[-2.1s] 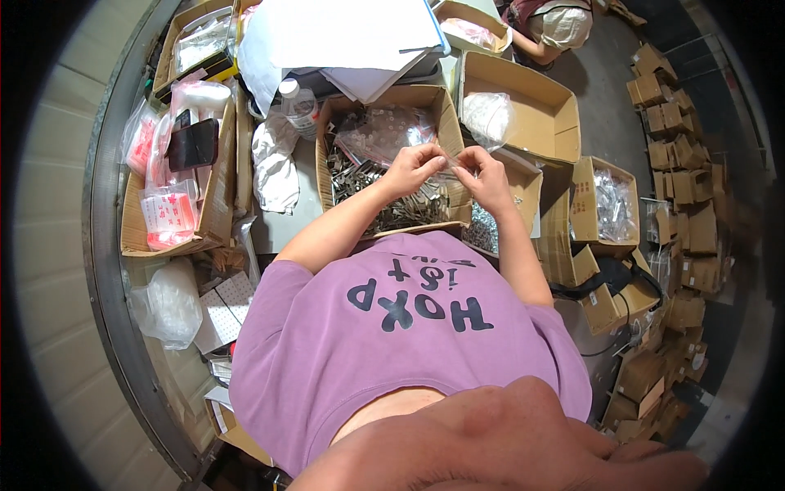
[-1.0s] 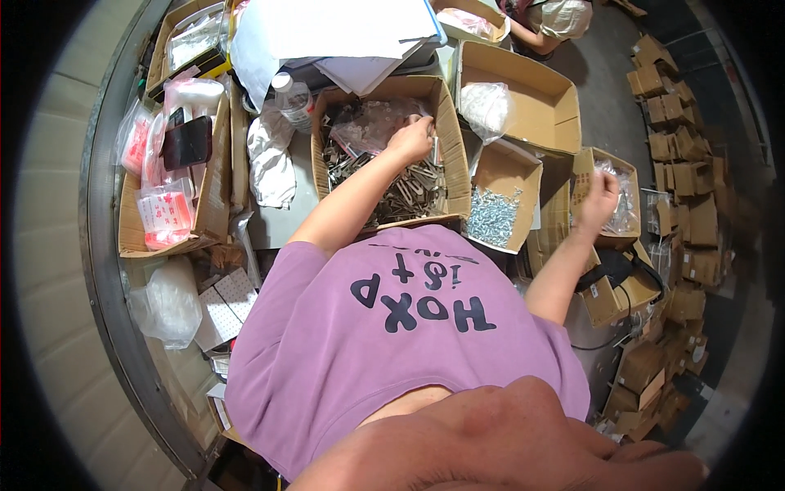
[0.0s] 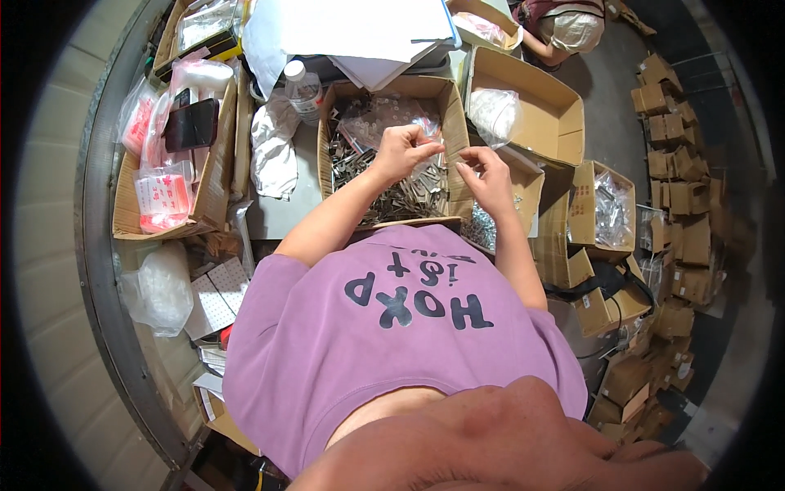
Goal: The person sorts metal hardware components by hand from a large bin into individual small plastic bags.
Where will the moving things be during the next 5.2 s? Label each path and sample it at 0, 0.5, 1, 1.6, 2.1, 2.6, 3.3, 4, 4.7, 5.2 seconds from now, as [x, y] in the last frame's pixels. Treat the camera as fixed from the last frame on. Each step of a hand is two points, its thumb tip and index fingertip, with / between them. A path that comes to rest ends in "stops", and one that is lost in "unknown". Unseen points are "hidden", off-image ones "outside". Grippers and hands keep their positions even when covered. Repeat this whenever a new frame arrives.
small clear zip bag: [444, 152] [441, 153] [432, 162] [421, 135] [429, 151] [434, 151] [435, 157] stops
left hand: [434, 145]/[433, 144] [434, 151]/[431, 142] [429, 159]/[437, 137] [421, 141]/[418, 121] [438, 166]/[438, 143] [445, 176]/[447, 148] [444, 178]/[447, 151] [445, 186]/[451, 159] stops
right hand: [460, 166]/[465, 156] [455, 163]/[457, 153] [439, 171]/[433, 161] [437, 187]/[440, 189] [442, 159]/[445, 155] [487, 180]/[487, 176] [483, 192]/[484, 188] [486, 177]/[488, 173] [491, 123]/[492, 117] [506, 119]/[507, 113]

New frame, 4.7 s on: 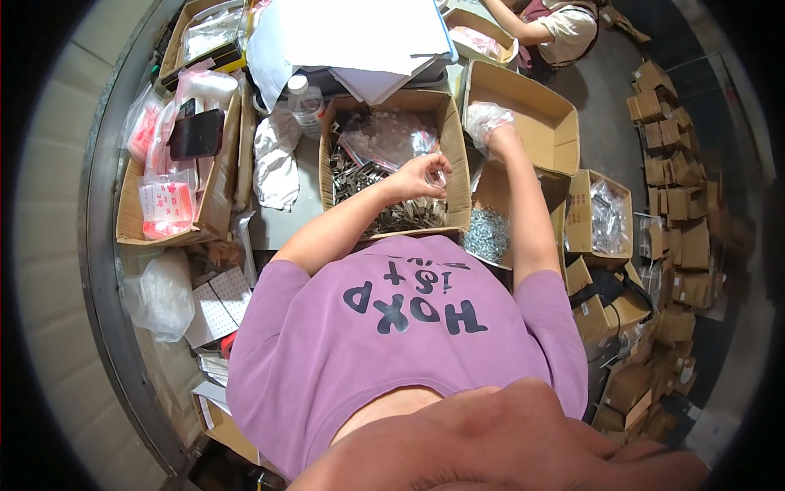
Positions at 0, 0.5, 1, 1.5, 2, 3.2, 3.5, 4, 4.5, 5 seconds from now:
small clear zip bag: hidden hidden hidden hidden hidden hidden [427, 135] [443, 159] [433, 155] [436, 164]
left hand: [445, 199]/[449, 174] [444, 194]/[446, 170] [444, 202]/[452, 178] [445, 171]/[447, 171] [437, 158]/[439, 161] [411, 144]/[408, 139] [420, 136]/[418, 130] [436, 155]/[441, 152] [436, 153]/[433, 152] [440, 169]/[440, 156]
right hand: [487, 135]/[489, 130] [502, 131]/[503, 126] [450, 179]/[447, 171] [456, 180]/[460, 174] [462, 181]/[467, 183] [473, 170]/[476, 170] [470, 177]/[473, 174] [464, 176]/[468, 172] [462, 177]/[466, 173] [449, 175]/[448, 165]

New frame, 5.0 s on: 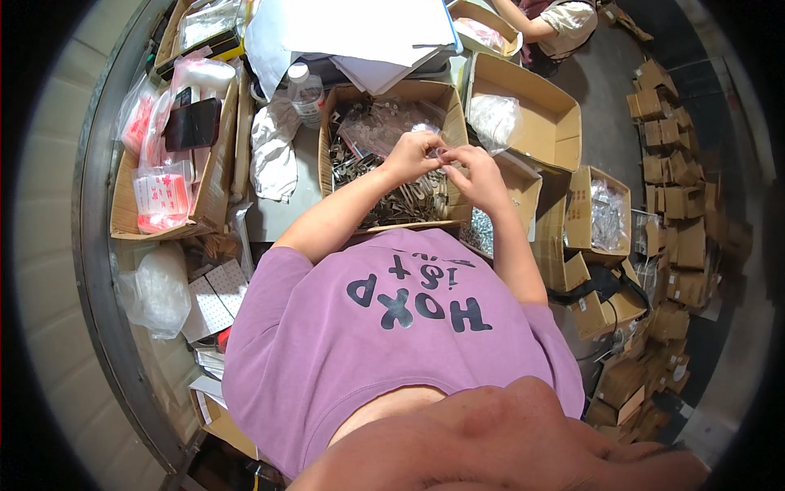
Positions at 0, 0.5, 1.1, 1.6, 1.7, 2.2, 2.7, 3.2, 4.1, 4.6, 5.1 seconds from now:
small clear zip bag: [438, 156] [430, 141] [428, 139] [431, 142] [432, 141] [429, 136] [427, 139] [430, 153] [441, 157] stops
flat metal hardware strip: hidden hidden hidden hidden hidden hidden [443, 146] [444, 174] [448, 144] hidden hidden
left hand: [441, 161]/[442, 148] [428, 151]/[430, 133] [420, 150]/[423, 132] [424, 154]/[428, 135] [423, 153]/[426, 133] [420, 147]/[420, 127] [436, 141]/[429, 127] [442, 159]/[445, 145] [442, 171]/[445, 153] [447, 174]/[448, 157] [451, 173]/[450, 152]
right hand: [451, 168]/[451, 157] [452, 181]/[452, 181] [439, 163]/[442, 163] [448, 161]/[448, 162] [442, 165]/[442, 167] [440, 177]/[437, 171] [446, 160]/[451, 154] [454, 160]/[459, 152] [459, 150]/[460, 142] [485, 164]/[487, 165] [478, 208]/[479, 201]

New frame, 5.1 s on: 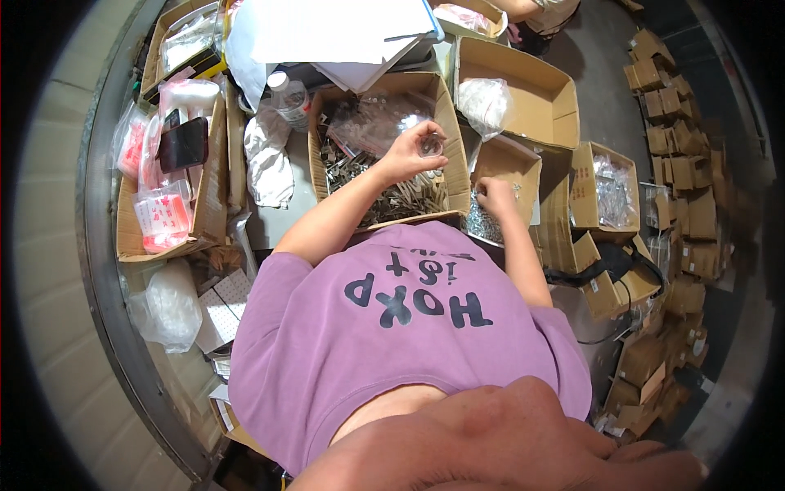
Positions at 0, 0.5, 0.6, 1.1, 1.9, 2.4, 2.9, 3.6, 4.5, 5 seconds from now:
small clear zip bag: [430, 145] [442, 159] [445, 165] [443, 158] [440, 155] [438, 156] [444, 159] [476, 156] hidden hidden
large clear bag of small zip bags: [374, 122] [374, 122] [374, 122] [374, 122] [374, 122] [374, 122] [374, 122] [374, 122] [395, 120] [400, 117]
left hand: [446, 163]/[443, 141] [452, 181]/[453, 160] [453, 186]/[455, 165] [452, 179]/[452, 158] [452, 174]/[450, 153] [448, 176]/[451, 152] [443, 151]/[445, 147] [434, 135]/[435, 137] [404, 120]/[401, 115] [382, 104]/[380, 98]
right hand: [480, 195]/[481, 188] [495, 172]/[496, 169] [479, 167]/[480, 162] [494, 107]/[494, 99] [496, 111]/[499, 110] [454, 160]/[449, 147] [456, 159]/[460, 153] [494, 166]/[500, 172] [478, 152]/[482, 149] [443, 162]/[445, 158]

